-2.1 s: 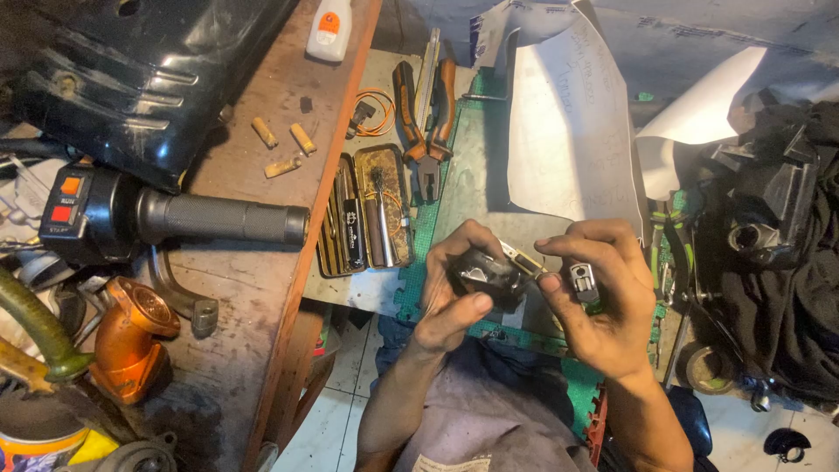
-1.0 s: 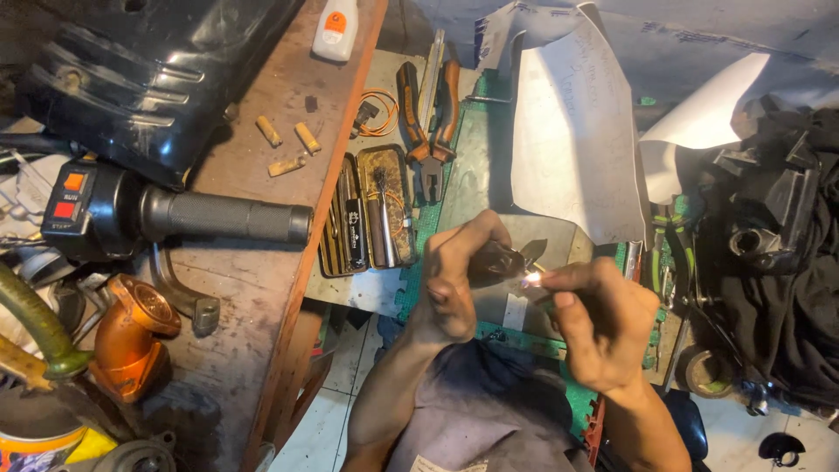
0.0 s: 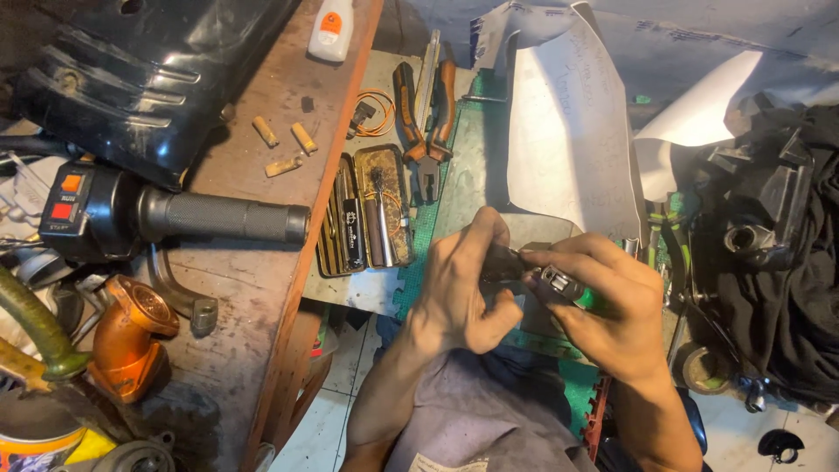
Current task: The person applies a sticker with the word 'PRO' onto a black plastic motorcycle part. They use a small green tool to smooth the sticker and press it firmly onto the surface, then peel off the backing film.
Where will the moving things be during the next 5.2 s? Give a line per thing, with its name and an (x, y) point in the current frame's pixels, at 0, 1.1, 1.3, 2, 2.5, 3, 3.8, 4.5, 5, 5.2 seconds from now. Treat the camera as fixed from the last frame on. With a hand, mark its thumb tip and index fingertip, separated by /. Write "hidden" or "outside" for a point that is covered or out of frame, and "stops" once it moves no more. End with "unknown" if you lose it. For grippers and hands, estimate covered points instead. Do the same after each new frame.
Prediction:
black plastic part with PRO sticker and film: (502, 265) (487, 294) (477, 290) (505, 263) (482, 255) (492, 250) (493, 260) (497, 264) (497, 283) (496, 284)
green lighter: (566, 287) (682, 332) (645, 347) (596, 303) (558, 289) (555, 289) (623, 257) (589, 251) (568, 244) (562, 240)
left hand: (501, 292)/(496, 245) (485, 307)/(473, 305) (468, 281)/(473, 282) (486, 247)/(489, 208) (472, 249)/(471, 221) (495, 255)/(481, 223) (482, 250)/(480, 215) (497, 237)/(490, 248) (493, 254)/(488, 265) (497, 265)/(488, 255)
right hand: (537, 297)/(537, 250) (621, 296)/(629, 287) (595, 313)/(598, 303) (523, 310)/(574, 299) (555, 289)/(568, 268) (600, 269)/(560, 262) (575, 254)/(584, 218) (565, 260)/(553, 251) (520, 253)/(528, 252) (514, 251)/(521, 255)

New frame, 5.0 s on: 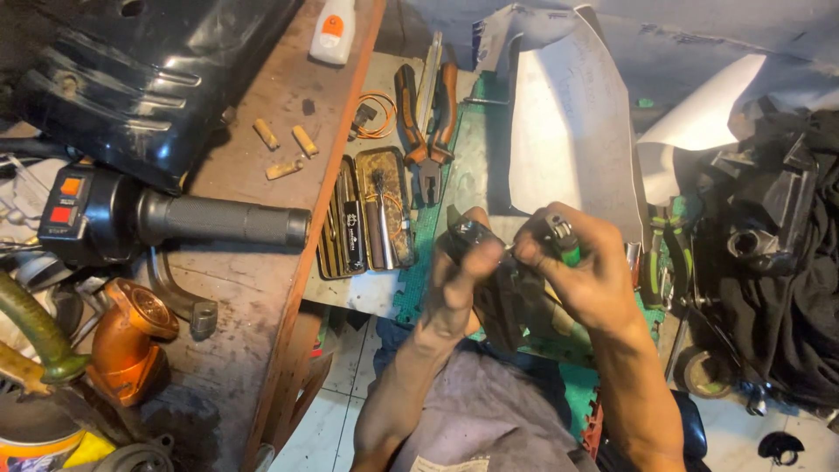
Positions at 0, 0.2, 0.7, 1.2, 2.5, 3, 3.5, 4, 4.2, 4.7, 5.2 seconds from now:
black plastic part with PRO sticker and film: (493, 281) (493, 282) (477, 270) (488, 243) (469, 231) (477, 240) (473, 235) (469, 227) (469, 227) (480, 235) (474, 227)
green lighter: (564, 241) (558, 237) (554, 266) (558, 254) (598, 244) (557, 268) (535, 275) (519, 293) (521, 293) (542, 273) (581, 282)
left hand: (489, 251)/(484, 263) (493, 263)/(484, 252) (452, 225)/(461, 232) (469, 224)/(484, 197) (445, 213)/(467, 206) (481, 236)/(457, 189) (481, 234)/(471, 197) (477, 229)/(465, 190) (479, 234)/(439, 175) (493, 245)/(475, 207) (430, 238)/(457, 204)
right hand: (516, 250)/(524, 249) (510, 248)/(517, 252) (515, 285)/(519, 256) (511, 260)/(519, 244) (589, 248)/(586, 230) (593, 237)/(556, 241) (559, 244)/(535, 248) (530, 261)/(518, 272) (533, 261)/(518, 272) (562, 241)/(540, 247) (521, 279)/(565, 263)

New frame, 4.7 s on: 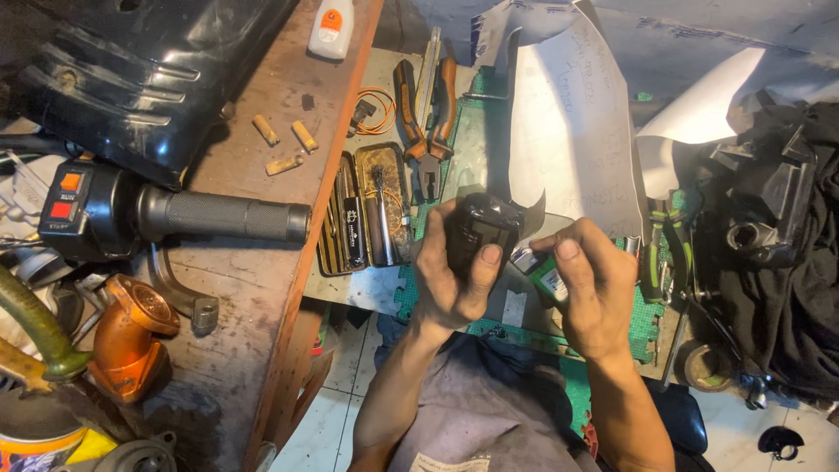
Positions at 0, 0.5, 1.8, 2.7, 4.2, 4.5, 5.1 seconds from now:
black plastic part with PRO sticker and film: (482, 236) (476, 228) (478, 258) (481, 254) (468, 235) (457, 238) (465, 249)
green lighter: (544, 274) (583, 283) (557, 322) (576, 321) (540, 280) (538, 289) (556, 282)
left hand: (495, 246)/(477, 208) (432, 239)/(460, 205) (463, 250)/(468, 191) (490, 291)/(465, 208) (477, 254)/(449, 211) (424, 214)/(436, 207) (444, 244)/(454, 222)
right hand: (564, 242)/(542, 248) (524, 280)/(568, 264) (487, 305)/(543, 296) (501, 304)/(559, 300) (485, 282)/(521, 268) (486, 299)/(519, 279) (495, 293)/(538, 267)

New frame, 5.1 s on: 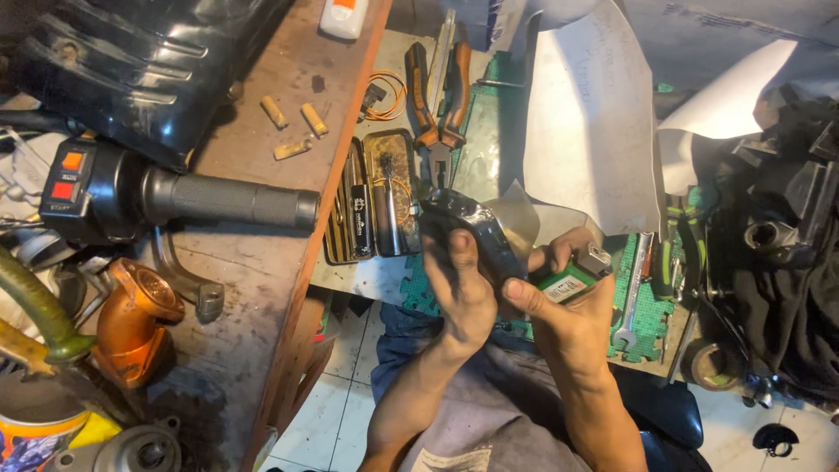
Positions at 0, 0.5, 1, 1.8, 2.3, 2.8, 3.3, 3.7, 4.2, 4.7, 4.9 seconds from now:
black plastic part with PRO sticker and film: (480, 243) (490, 257) (499, 273) (463, 257) (484, 247) (515, 256) (504, 242) (508, 241) (504, 236) (517, 245) (527, 247)
green lighter: (574, 279) (598, 278) (602, 294) (556, 301) (596, 294) (656, 267) (628, 291) (642, 268) (626, 256) (624, 285) (639, 294)
left hand: (458, 236)/(467, 214) (472, 248)/(474, 223) (503, 295)/(490, 241) (416, 244)/(453, 217) (454, 253)/(450, 212) (501, 279)/(487, 250) (486, 249)/(487, 223) (487, 260)/(478, 236) (473, 256)/(472, 241) (486, 262)/(489, 236) (490, 269)/(488, 239)
right hand: (510, 288)/(556, 263) (552, 273)/(582, 262) (541, 301)/(587, 283) (491, 317)/(546, 280) (530, 288)/(582, 274) (604, 265)/(637, 254) (561, 284)/(615, 270) (581, 272)/(629, 244) (593, 250)/(615, 239) (550, 295)/(607, 263) (556, 297)/(628, 270)

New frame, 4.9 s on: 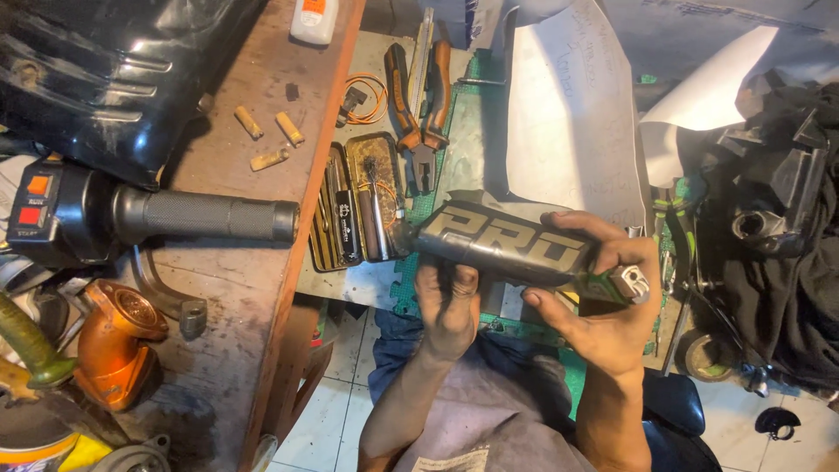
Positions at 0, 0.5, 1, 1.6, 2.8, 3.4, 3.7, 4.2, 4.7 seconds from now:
black plastic part with PRO sticker and film: (502, 244) (520, 268) (495, 276) (498, 286) (492, 268) (500, 293) (506, 295) (490, 264) (500, 265)
green lighter: (613, 286) (642, 275) (615, 251) (568, 294) (553, 268) (532, 214) stops
left hand: (467, 268)/(464, 238) (357, 267)/(379, 264) (493, 290)/(493, 254) (497, 281)/(501, 247) (501, 280)/(488, 236) (514, 306)/(516, 239) (517, 305)/(518, 250) (523, 286)/(483, 201) (492, 288)/(484, 210)
right hand: (532, 293)/(602, 262) (561, 298)/(615, 253) (574, 256)/(588, 242) (584, 273)/(585, 247) (570, 238)/(556, 240) (523, 253)/(534, 239) (532, 251)/(539, 250) (536, 245)/(537, 244) (532, 271)/(548, 269)

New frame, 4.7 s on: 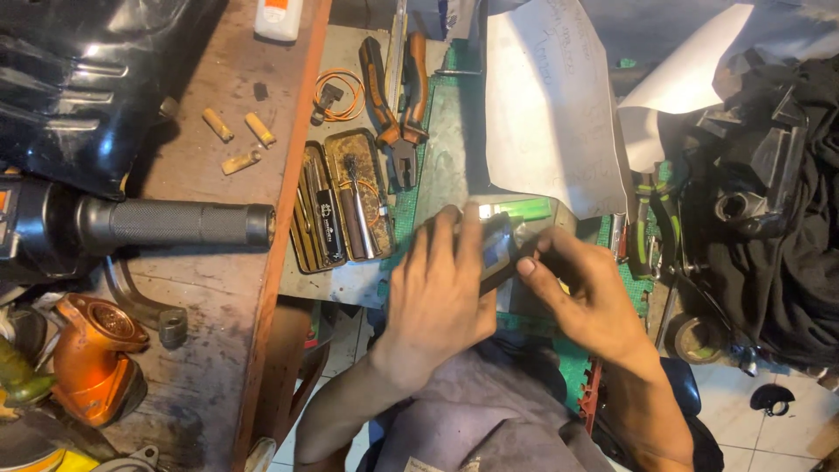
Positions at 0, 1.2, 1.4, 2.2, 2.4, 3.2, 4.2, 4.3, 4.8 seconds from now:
black plastic part with PRO sticker and film: (488, 260) (498, 244) (497, 238) (500, 242) (501, 242) (500, 238) (522, 245) (520, 247) (523, 256)
left hand: (481, 283)/(469, 204) (480, 250)/(458, 237) (465, 242)/(448, 247) (471, 244)/(464, 258) (468, 244)/(461, 254) (474, 241)/(463, 244) (516, 304)/(500, 218) (517, 308)/(503, 225) (517, 311)/(505, 248)
right hand: (521, 264)/(537, 262) (536, 286)/(531, 262) (505, 268)/(504, 231) (550, 245)/(536, 278) (554, 255)/(522, 251) (579, 247)/(543, 248) (520, 278)/(543, 214) (529, 272)/(542, 227) (567, 254)/(544, 228)

